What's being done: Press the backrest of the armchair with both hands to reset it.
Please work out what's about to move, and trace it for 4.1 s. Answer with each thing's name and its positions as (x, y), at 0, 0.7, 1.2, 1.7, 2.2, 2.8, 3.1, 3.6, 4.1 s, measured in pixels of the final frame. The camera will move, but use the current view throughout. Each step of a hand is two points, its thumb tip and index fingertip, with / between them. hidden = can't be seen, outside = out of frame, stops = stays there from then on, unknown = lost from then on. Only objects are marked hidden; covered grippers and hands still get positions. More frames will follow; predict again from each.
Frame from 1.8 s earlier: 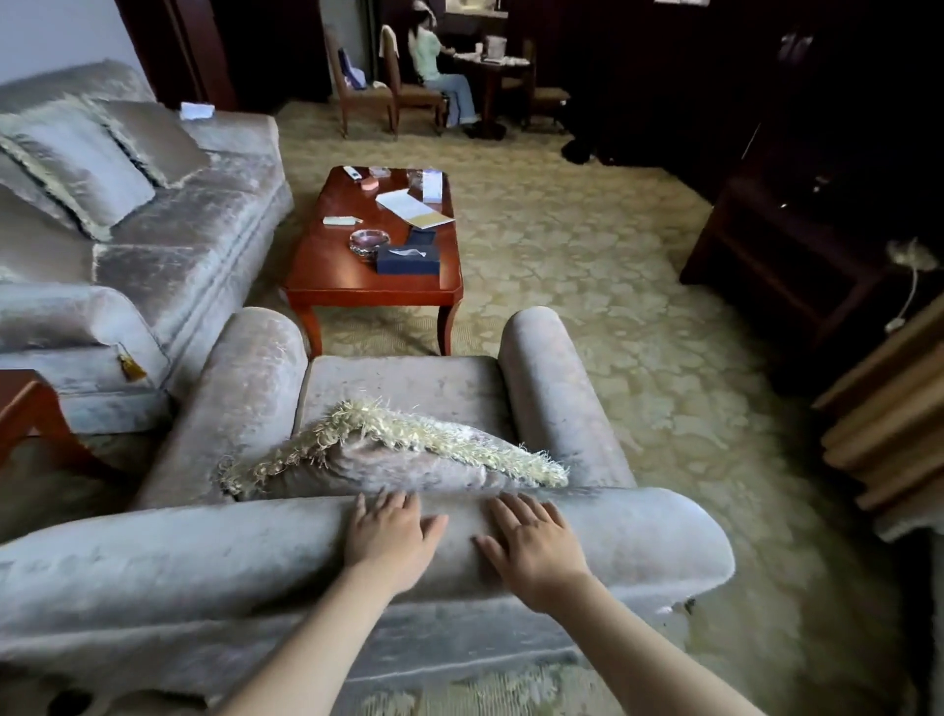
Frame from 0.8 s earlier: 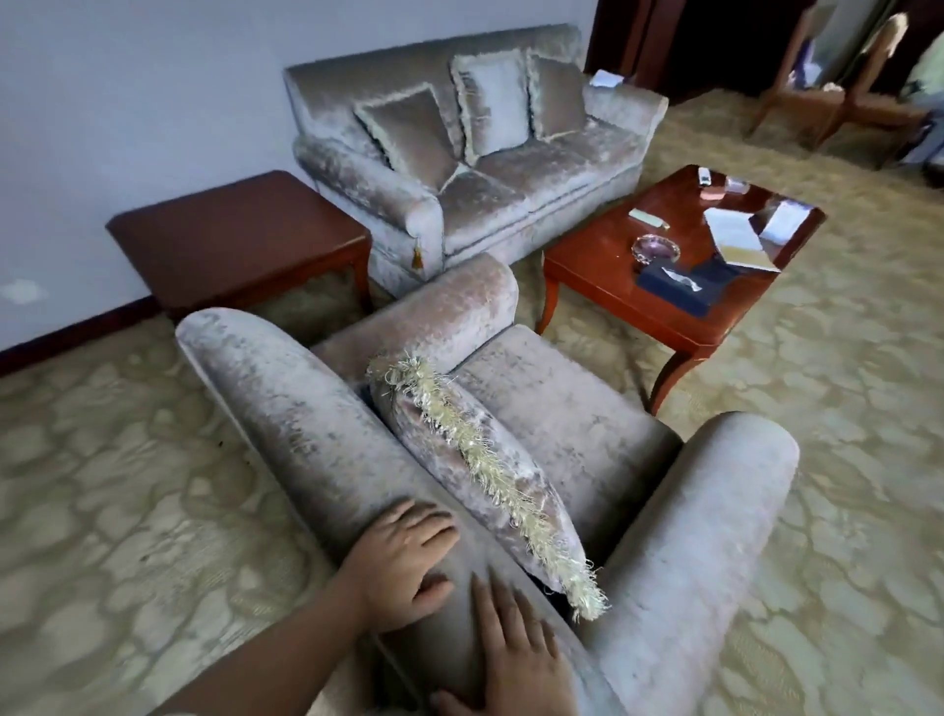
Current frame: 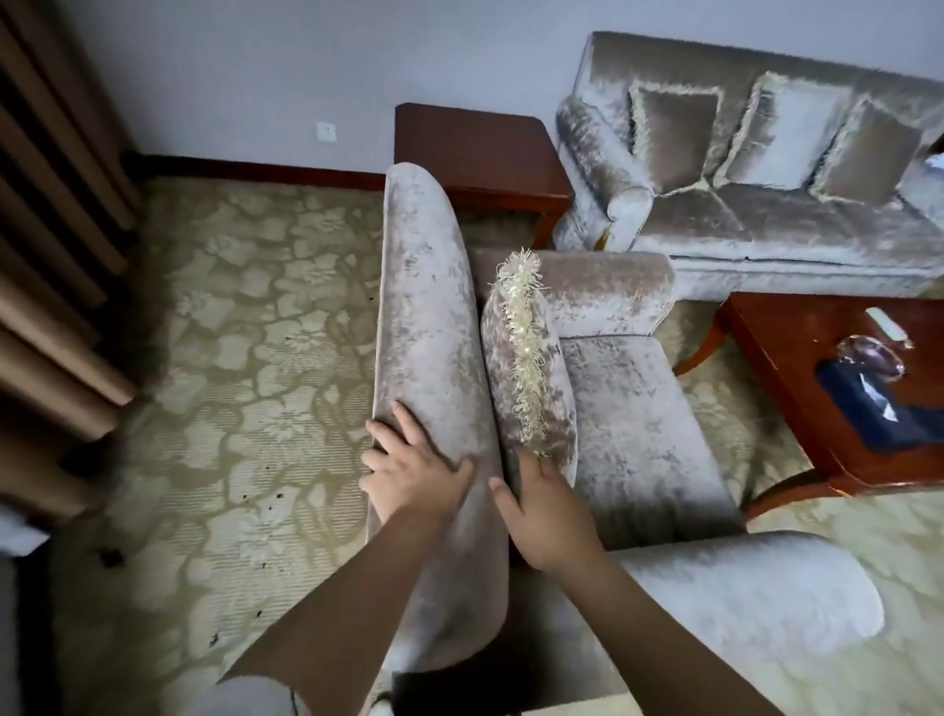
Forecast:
grey velvet armchair: (538, 443) (551, 405) (534, 355) (526, 338) (519, 305) (518, 315) (515, 315) (498, 356) (472, 320)
left hand: (475, 451)/(388, 402) (440, 431)/(362, 420) (440, 419)/(366, 446) (452, 395)/(390, 409) (443, 359)/(383, 385) (444, 370)/(384, 383) (455, 373)/(397, 387) (350, 385)/(347, 382) (407, 285)/(399, 278)
right hand: (491, 472)/(513, 437) (394, 354)/(399, 303) (375, 375)/(377, 364) (395, 338)/(387, 330) (397, 312)/(389, 313) (399, 312)/(385, 313) (398, 308)/(385, 309) (387, 316)/(433, 280) (392, 301)/(436, 279)

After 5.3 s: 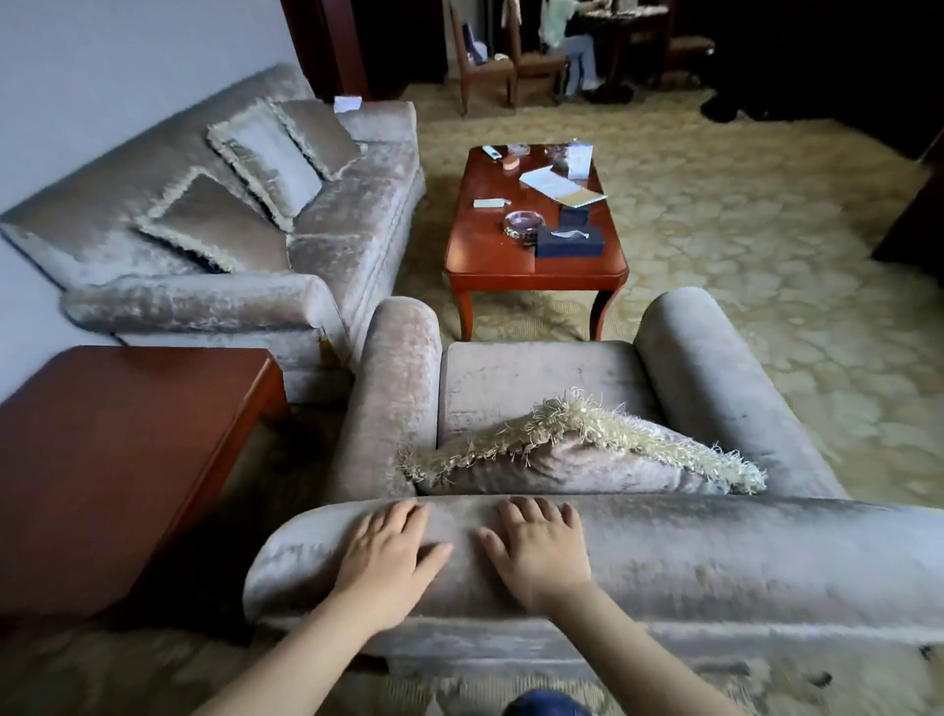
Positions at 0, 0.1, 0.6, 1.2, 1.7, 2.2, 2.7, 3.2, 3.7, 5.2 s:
grey velvet armchair: (575, 495) (568, 489) (543, 452) (527, 438) (542, 459) (555, 481) (586, 498) (633, 496) (616, 476) (613, 477)
left hand: (447, 542)/(431, 498) (439, 537)/(424, 496) (447, 517)/(437, 493) (437, 500)/(431, 474) (433, 497)/(424, 493) (421, 502)/(402, 485) (439, 515)/(410, 484) (622, 511)/(561, 483) (689, 506)/(629, 477) (508, 514)/(461, 481)
right hand: (480, 530)/(503, 515) (469, 528)/(500, 511) (439, 509)/(464, 487) (438, 493)/(450, 484) (447, 493)/(460, 493) (488, 508)/(538, 490) (564, 536)/(584, 515) (751, 514)/(759, 495) (744, 500)/(753, 496) (561, 504)/(571, 490)

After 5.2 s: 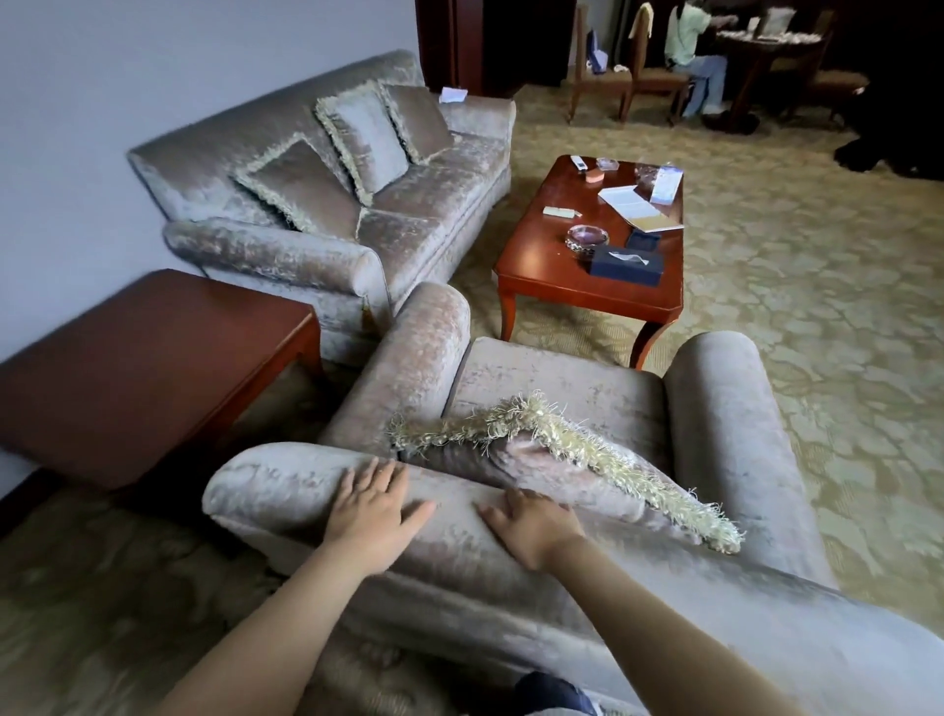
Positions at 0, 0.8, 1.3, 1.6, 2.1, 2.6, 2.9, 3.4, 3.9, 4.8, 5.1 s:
grey velvet armchair: (546, 495) (480, 436) (462, 458) (451, 458) (478, 462) (491, 424) (497, 439) (493, 468) (506, 462) (567, 500) (594, 502)
left hand: (431, 498)/(405, 458) (375, 466)/(370, 450) (347, 464)/(360, 455) (351, 462)/(352, 453) (345, 453)/(353, 459) (355, 442)/(364, 442) (350, 438)/(355, 439) (465, 487)/(466, 468) (494, 489)/(484, 468) (613, 527)/(563, 490) (612, 540)/(557, 492)
right hand: (480, 503)/(507, 496) (390, 469)/(417, 469) (376, 456)/(395, 474) (367, 456)/(392, 469) (369, 459)/(393, 466) (371, 436)/(388, 453) (362, 433)/(385, 451) (488, 464)/(510, 470) (547, 491)/(561, 508) (661, 552)/(679, 541) (665, 557)/(683, 541)

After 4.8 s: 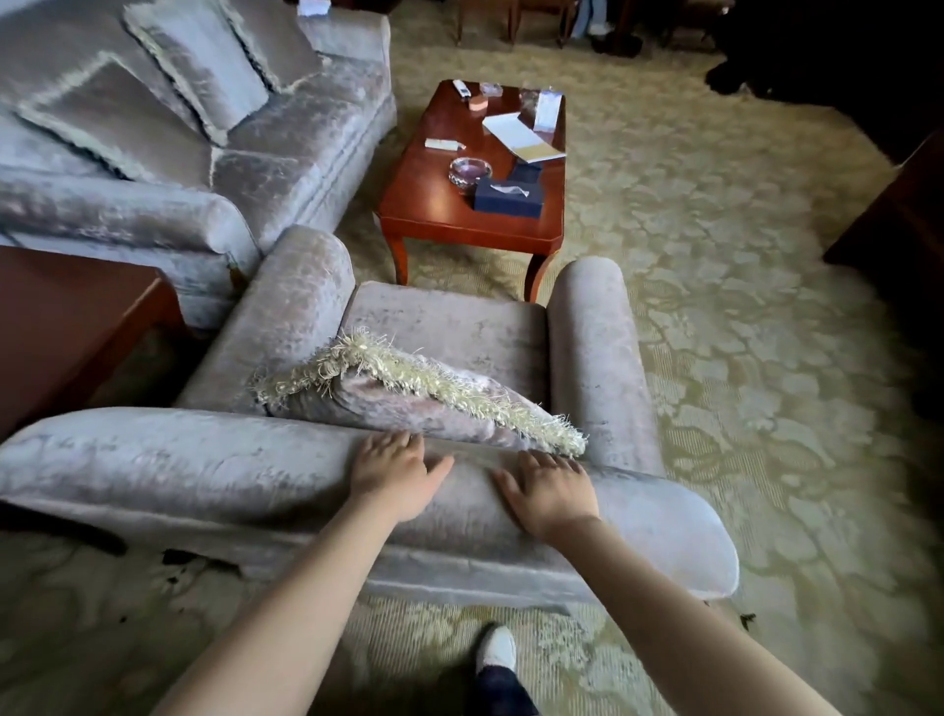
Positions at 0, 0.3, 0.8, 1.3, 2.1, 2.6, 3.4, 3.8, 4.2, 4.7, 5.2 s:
grey velvet armchair: (413, 435) (434, 434) (488, 423) (483, 383) (477, 371) (439, 378) (487, 394) (489, 443) (478, 464) (371, 396) (333, 397)
left hand: (452, 453)/(414, 426) (448, 465)/(402, 430) (453, 457)/(391, 453) (457, 450)/(397, 457) (432, 457)/(369, 521) (416, 469)/(350, 535) (406, 468)/(338, 531) (442, 506)/(374, 505) (340, 568)/(260, 542) (142, 451)/(92, 421) (186, 407)/(187, 399)
right hand: (496, 468)/(521, 455) (495, 472)/(523, 454) (519, 506)/(509, 447) (529, 539)/(517, 483) unknown

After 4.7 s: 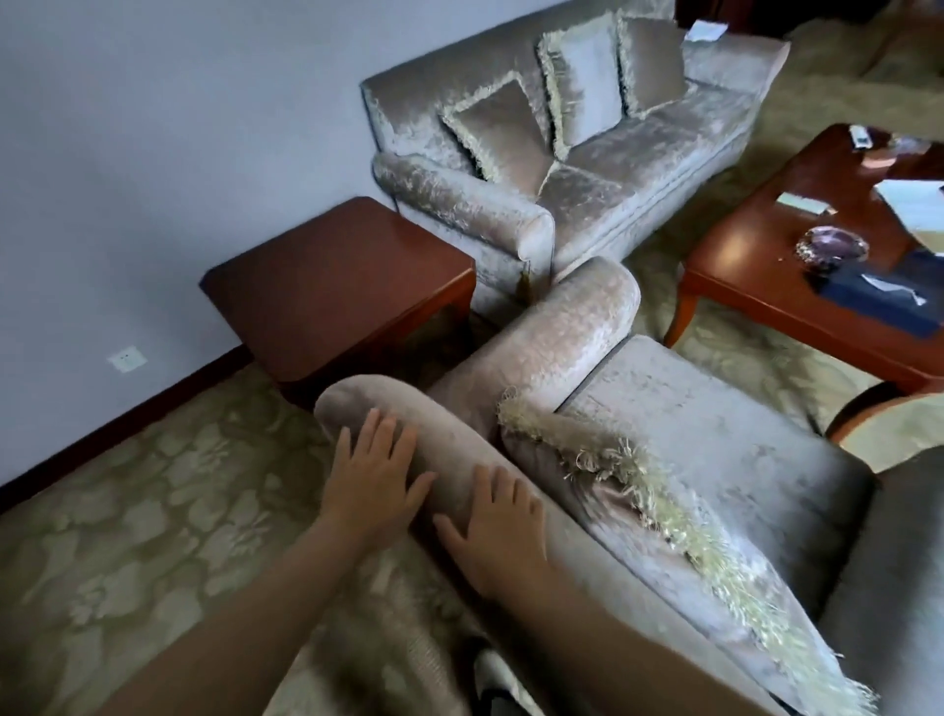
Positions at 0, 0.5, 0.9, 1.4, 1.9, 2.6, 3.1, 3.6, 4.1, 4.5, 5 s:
grey velvet armchair: (649, 539) (600, 505) (551, 503) (582, 498) (586, 473) (592, 506) (631, 547) (665, 538) (692, 559) (667, 563) (634, 546)
left hand: (426, 472)/(404, 421) (465, 434)/(465, 418) (444, 441)/(449, 412) (452, 428)/(453, 436) (458, 423)/(467, 433) (568, 557)/(577, 515) (617, 583)/(602, 525) (741, 674)/(685, 616) (781, 670)/(708, 616) (651, 584)/(614, 541) (541, 487)/(516, 473)
right hand: (435, 511)/(483, 465) (470, 444)/(494, 452) (449, 436)/(485, 445) (459, 425)/(474, 446) (467, 417)/(487, 447) (642, 552)/(649, 565) outside (768, 692)/(785, 713) (802, 700)/outside (672, 592)/(682, 611) (607, 548)/(623, 560)

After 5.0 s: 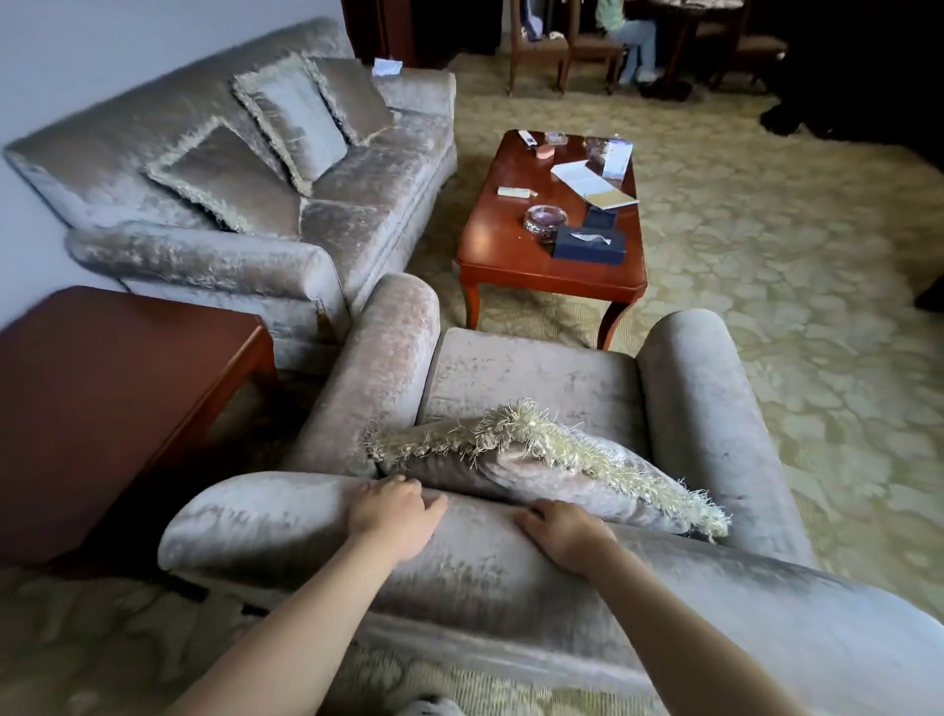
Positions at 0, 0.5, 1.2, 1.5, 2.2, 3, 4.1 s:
grey velvet armchair: (531, 495) (512, 491) (470, 453) (473, 453) (526, 488) (552, 496) (547, 476)
left hand: (439, 491)/(410, 492) (440, 490)/(413, 489) (338, 480)/(351, 480) (337, 482)/(352, 481) (561, 522)/(529, 509) (569, 523)/(526, 492) (582, 519)/(554, 514)
right hand: (514, 509)/(528, 512) (516, 505)/(533, 518) (370, 470)/(386, 483) (367, 470)/(385, 484) (591, 521)/(605, 529) (636, 536)/(650, 530) (573, 502)/(571, 509)

